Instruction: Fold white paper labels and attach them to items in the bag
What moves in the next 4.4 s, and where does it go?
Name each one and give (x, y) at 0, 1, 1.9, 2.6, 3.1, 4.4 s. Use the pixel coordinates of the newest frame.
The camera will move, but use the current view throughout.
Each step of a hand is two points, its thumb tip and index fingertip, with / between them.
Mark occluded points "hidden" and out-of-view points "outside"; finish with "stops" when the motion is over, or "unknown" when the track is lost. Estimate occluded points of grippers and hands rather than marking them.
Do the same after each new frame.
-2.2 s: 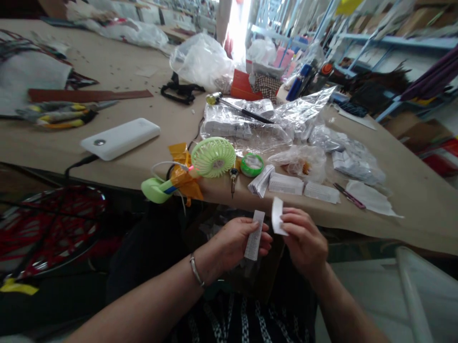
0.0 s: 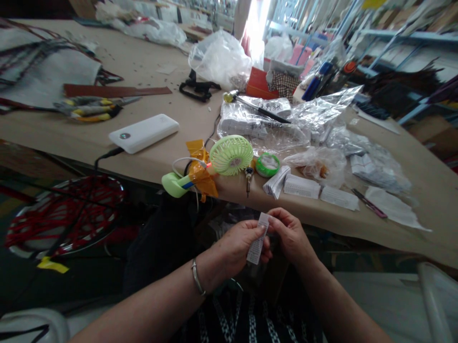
white paper label: (258, 239) (246, 208) (246, 204) hidden hidden hidden
white paper label: (258, 239) (246, 208) (246, 204) hidden hidden hidden
left hand: (267, 225)/(271, 231) (245, 204)/(249, 207) (244, 198)/(248, 205) (231, 222)/(236, 223) (238, 228)/(242, 229) (272, 227)/(272, 233)
right hand: (269, 219)/(268, 220) (251, 203)/(251, 206) (250, 199)/(250, 202) (260, 171)/(265, 156) (285, 201)/(286, 186) (291, 207)/(284, 205)

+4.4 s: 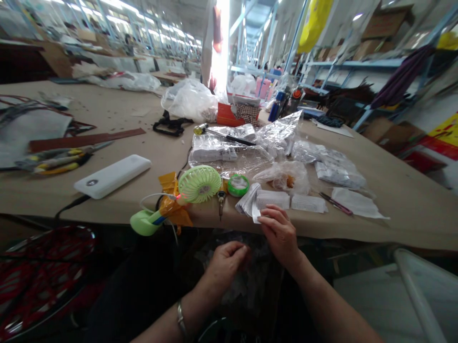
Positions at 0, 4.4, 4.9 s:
right hand: (263, 224)/(256, 222) (270, 222)/(269, 208) (268, 224)/(268, 210)

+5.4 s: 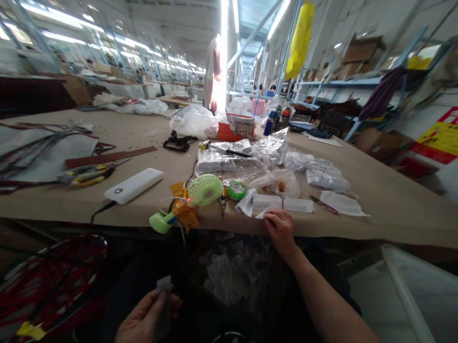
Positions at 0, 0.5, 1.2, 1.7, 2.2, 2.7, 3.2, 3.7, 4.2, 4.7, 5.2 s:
white paper label: (164, 300) (241, 279) (237, 260) (240, 255) (237, 261) (244, 253) (233, 253) (233, 257) (234, 268) (232, 261) (227, 258)
white paper label: (263, 213) (244, 251) (238, 256) (240, 254) (237, 261) (244, 253) hidden hidden hidden hidden hidden
white paper label: hidden hidden hidden hidden (296, 203) (285, 213) (232, 249) (232, 256) (233, 267) (231, 260) (225, 257)
left hand: (176, 295)/(170, 290) (249, 251)/(254, 251) (244, 243)/(246, 246) (247, 240)/(248, 243) (244, 247)/(244, 249) (247, 242)/(250, 243) (238, 241)/(236, 240) (238, 242)/(243, 245) (244, 254)/(248, 257) (240, 249)/(242, 256) (235, 245)/(237, 253)
right hand: (265, 218)/(263, 218) (252, 258)/(245, 261) (244, 264)/(238, 266) (248, 262)/(240, 258) (290, 221)/(290, 210) (286, 226)/(285, 225) (239, 262)/(236, 267) (246, 247)/(244, 236) (239, 255)/(235, 253) (239, 249)/(234, 235) (234, 238)/(235, 242)

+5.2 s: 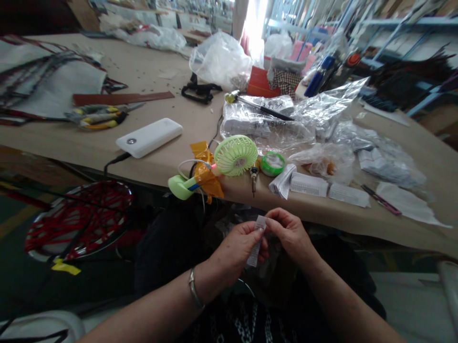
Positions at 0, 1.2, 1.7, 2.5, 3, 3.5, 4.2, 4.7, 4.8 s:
white paper label: (256, 241) (252, 205) (253, 202) hidden hidden hidden hidden hidden hidden
white paper label: (256, 241) (252, 205) (253, 202) hidden hidden hidden hidden hidden hidden
white paper label: hidden hidden hidden hidden hidden (282, 212) (276, 228) (281, 242) (281, 242)
white paper label: hidden hidden hidden hidden hidden hidden (303, 195) (280, 224) (281, 225)
left hand: (269, 230)/(269, 238) (251, 199)/(255, 206) (249, 198)/(253, 205) (241, 218)/(245, 218) (251, 230)/(255, 232) (282, 208)/(288, 214) (282, 216)/(284, 219) (290, 216)/(294, 218) (292, 219)/(294, 219)
right hand: (266, 220)/(266, 224) (257, 200)/(256, 205) (258, 198)/(256, 202) (275, 171)/(274, 160) (288, 202)/(284, 191) (291, 229)/(282, 228) (307, 203)/(301, 198) (284, 235)/(278, 235) (284, 236)/(277, 238)

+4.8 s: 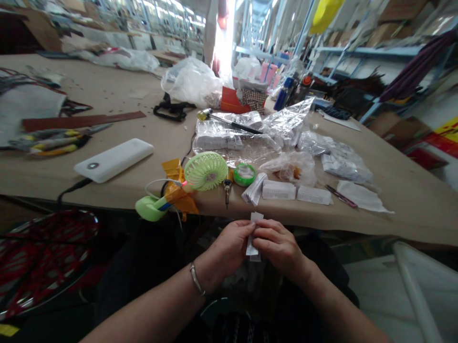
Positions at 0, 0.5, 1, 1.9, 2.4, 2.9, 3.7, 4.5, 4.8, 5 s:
white paper label: (255, 252) (253, 244) (254, 243) (246, 249) (248, 260) (241, 250) (235, 252) (230, 250) (232, 252) (232, 259)
white paper label: hidden (313, 194) (273, 222) (246, 248) (247, 260) (240, 250) (234, 252) (229, 250) (230, 252) (231, 258)
left hand: (263, 227)/(265, 227) (260, 231)/(261, 235) (261, 229)/(264, 233) (253, 233)/(259, 238) (261, 246)/(262, 254) (251, 236)/(253, 243) (244, 238)/(247, 243) (239, 234)/(243, 241) (243, 239)/(243, 253) (247, 244)/(246, 258)
right hand: (258, 245)/(251, 248) (301, 214)/(303, 200) (281, 236)/(275, 234) (264, 237)/(262, 223) (256, 247)/(248, 240) (251, 237)/(244, 222) (246, 236)/(239, 226) (237, 229)/(239, 233) (237, 241)/(229, 228) (242, 245)/(235, 241)

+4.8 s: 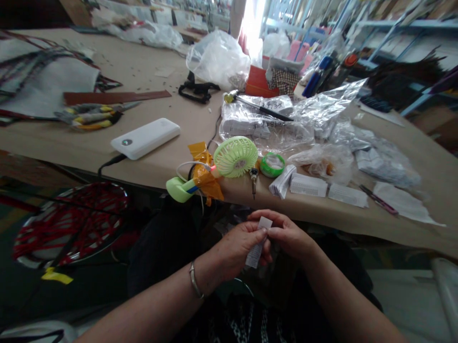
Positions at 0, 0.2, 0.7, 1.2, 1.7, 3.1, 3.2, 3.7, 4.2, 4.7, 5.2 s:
white paper label: (258, 242) (259, 248) (254, 239) (254, 217) (253, 210) hidden hidden hidden hidden hidden hidden
white paper label: (258, 242) (259, 248) (254, 239) (254, 217) (253, 210) hidden hidden hidden hidden hidden hidden
white paper label: hidden hidden hidden hidden hidden hidden hidden (283, 211) (272, 231) (275, 231) (277, 237)
white paper label: hidden hidden hidden hidden hidden hidden hidden hidden (309, 183) (291, 219) (278, 231)
left hand: (271, 230)/(270, 244) (276, 236)/(274, 250) (266, 226)/(268, 234) (259, 220)/(262, 226) (250, 205)/(255, 210) (244, 219)/(248, 213) (246, 224)/(250, 221) (278, 211)/(283, 219) (279, 218)/(280, 221) (286, 219)/(287, 220) (288, 224)/(287, 224)
right hand: (265, 232)/(254, 217) (271, 237)/(261, 231) (267, 221)/(265, 222) (261, 214)/(262, 218) (259, 205)/(258, 208) (287, 206)/(287, 193) (285, 204)/(284, 191) (290, 227)/(285, 224) (296, 206)/(300, 190) (295, 227)/(288, 226) (280, 244)/(273, 242)

